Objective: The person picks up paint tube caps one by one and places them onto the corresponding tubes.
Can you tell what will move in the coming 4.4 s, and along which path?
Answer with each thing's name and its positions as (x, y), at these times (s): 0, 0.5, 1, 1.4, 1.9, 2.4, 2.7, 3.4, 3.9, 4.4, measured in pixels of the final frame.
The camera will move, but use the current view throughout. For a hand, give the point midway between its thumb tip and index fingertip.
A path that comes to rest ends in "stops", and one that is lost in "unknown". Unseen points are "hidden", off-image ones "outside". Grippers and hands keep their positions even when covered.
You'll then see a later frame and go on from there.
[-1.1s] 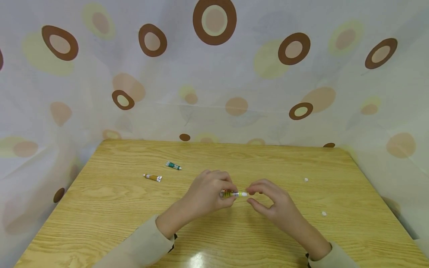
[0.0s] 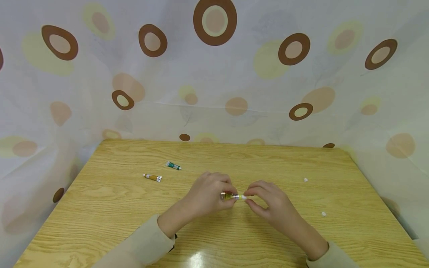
yellow paint tube: (231, 197) (232, 197) (231, 198) (232, 199) (233, 200) (227, 198) (224, 198) stops
small white tube cap: (244, 197) (244, 198) (245, 199) (244, 199) (243, 200) (238, 199) (235, 198) (231, 200) stops
left hand: (240, 196) (240, 197) (240, 197) (240, 197) (239, 198) (234, 197) (231, 197) (230, 199) stops
right hand: (248, 195) (249, 197) (248, 197) (247, 199) (246, 200) (252, 200) (255, 200) (275, 202) (297, 206) (316, 210)

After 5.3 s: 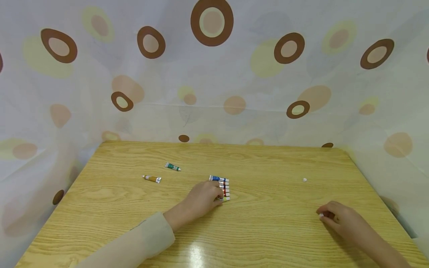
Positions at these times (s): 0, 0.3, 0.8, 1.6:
small white tube cap: (321, 215) (319, 216) (315, 213) (305, 206)
left hand: (227, 199) (228, 199) (225, 198) (198, 185)
right hand: (319, 214) (317, 214) (313, 212) (303, 204)

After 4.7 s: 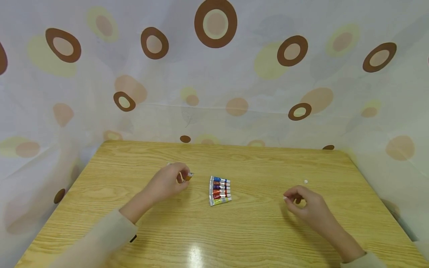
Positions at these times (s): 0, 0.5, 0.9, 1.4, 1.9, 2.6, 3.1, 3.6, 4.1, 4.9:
ochre paint tube: (186, 175) (203, 175) (218, 182) (234, 188) (238, 192) (237, 195) (237, 195) (236, 198) stops
small white tube cap: (285, 197) (278, 197) (271, 196) (260, 196) (254, 196) (253, 198) stops
left hand: (194, 179) (215, 179) (231, 184) (242, 187) (245, 191) (250, 195) (249, 195) (248, 199) stops
right hand: (287, 197) (280, 195) (274, 194) (263, 194) (258, 195) (256, 198) (255, 197) (254, 199) stops

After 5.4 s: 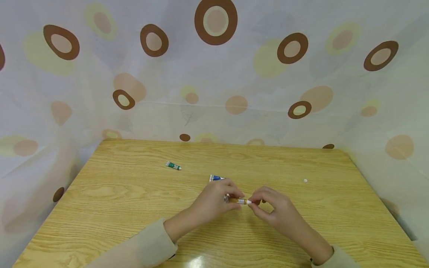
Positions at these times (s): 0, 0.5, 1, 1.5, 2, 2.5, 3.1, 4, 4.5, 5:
ochre paint tube: (236, 200) (235, 200) (236, 201) (237, 201) (236, 202) (236, 204) (227, 203) stops
small white tube cap: (249, 202) (248, 202) (249, 202) (248, 202) (247, 203) (246, 204) (237, 203) (232, 201) stops
left hand: (246, 201) (246, 202) (247, 202) (246, 201) (245, 203) (244, 205) (234, 203) (230, 203) stops
right hand: (252, 202) (251, 202) (251, 202) (250, 201) (249, 202) (250, 203) (260, 198) (288, 188) (305, 179) (307, 178)

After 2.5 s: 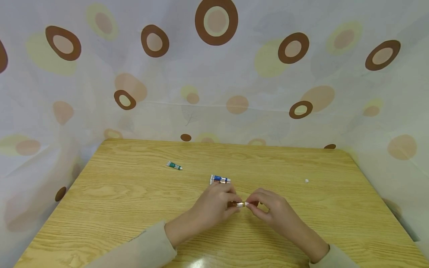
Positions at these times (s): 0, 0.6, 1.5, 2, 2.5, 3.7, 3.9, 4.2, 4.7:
ochre paint tube: (237, 204) (227, 203) (225, 203) (224, 203) (225, 204) (226, 203) (222, 204) stops
small white tube cap: (247, 204) (238, 203) (233, 201) stops
left hand: (244, 205) (234, 202) (231, 202) (230, 203) (230, 204) (230, 202) (228, 199) (223, 192) (204, 178)
right hand: (251, 203) (261, 198) (289, 188) (306, 179) (308, 178) (303, 183) (302, 182) (301, 181) (299, 179)

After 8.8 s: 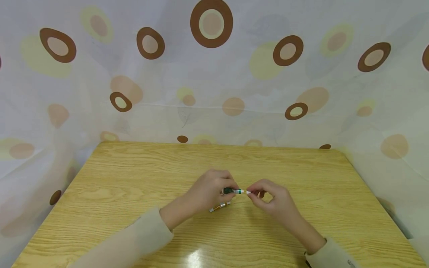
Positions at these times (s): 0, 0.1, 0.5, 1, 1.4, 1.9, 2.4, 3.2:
green paint tube: (231, 191) (232, 192) (233, 195) (233, 197) (233, 198) (232, 198) (232, 201) (232, 203)
small white tube cap: (249, 192) (247, 193) (246, 196) (246, 198) (245, 199) (244, 199) (246, 203) (244, 204)
left hand: (241, 191) (241, 192) (243, 195) (243, 198) (243, 198) (241, 199) (242, 200) (242, 202)
right hand: (252, 191) (250, 192) (249, 195) (249, 198) (249, 198) (249, 200) (249, 202) (249, 203)

